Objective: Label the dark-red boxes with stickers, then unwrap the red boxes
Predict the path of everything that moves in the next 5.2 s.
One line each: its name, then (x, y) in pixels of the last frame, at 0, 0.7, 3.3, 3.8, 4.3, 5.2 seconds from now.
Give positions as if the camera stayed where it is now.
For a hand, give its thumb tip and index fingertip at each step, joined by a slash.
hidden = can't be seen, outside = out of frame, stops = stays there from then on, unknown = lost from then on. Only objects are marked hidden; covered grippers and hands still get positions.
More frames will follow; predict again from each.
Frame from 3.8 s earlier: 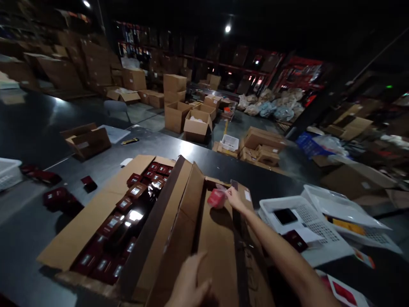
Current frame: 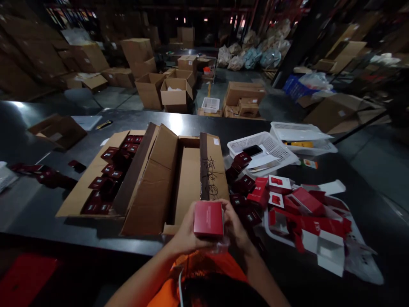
red product box: (209, 219) (215, 226) (126, 205) (88, 205) (57, 205) (219, 208)
clear plastic wrapper: (217, 246) (209, 214) (77, 229) (68, 220) (63, 215) (166, 232)
dark-red box: hidden hidden (152, 197) (129, 129) (112, 133) hidden
left hand: (220, 244)/(209, 205) (205, 233)/(212, 212) (98, 212)/(108, 202) unknown
right hand: (215, 217)/(213, 198) (223, 232)/(220, 218) (147, 204)/(144, 199) (125, 132)/(133, 123) (106, 139)/(113, 122) (231, 218)/(229, 218)

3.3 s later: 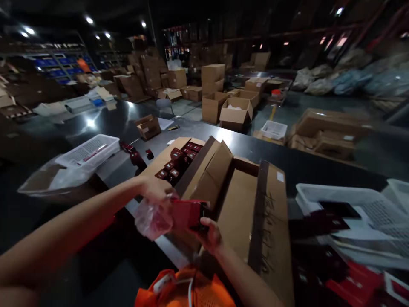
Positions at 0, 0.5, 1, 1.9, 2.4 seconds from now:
red product box: (184, 214) (155, 196) (136, 184) (298, 290) hidden
clear plastic wrapper: (152, 218) (143, 203) (137, 194) (212, 268) (212, 289)
dark-red box: (203, 216) (194, 139) (183, 140) hidden hidden
right hand: (199, 221)/(196, 213) (190, 141)/(199, 135) (177, 143)/(186, 131) outside (351, 293)/(390, 306)

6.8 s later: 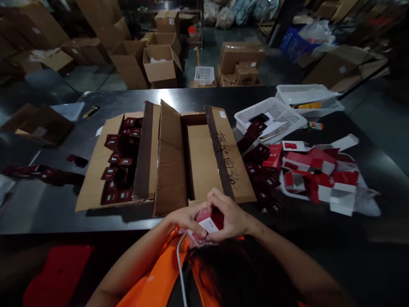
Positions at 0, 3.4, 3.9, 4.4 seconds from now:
red product box: (210, 222) hidden hidden (119, 196)
clear plastic wrapper: (198, 235) hidden hidden (107, 233)
dark-red box: hidden (108, 114) (117, 122) hidden
right hand: (206, 239)/(210, 213) (113, 122)/(108, 107) (115, 129)/(120, 113) (163, 149)/(165, 142)

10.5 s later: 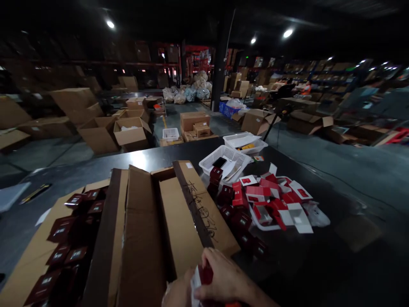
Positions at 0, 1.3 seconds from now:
red product box: (205, 277) (204, 292)
clear plastic wrapper: (196, 286) outside
left hand: (198, 282)/(202, 281) outside/(193, 288)
right hand: (197, 298)/(204, 269) (226, 257)/(222, 257)

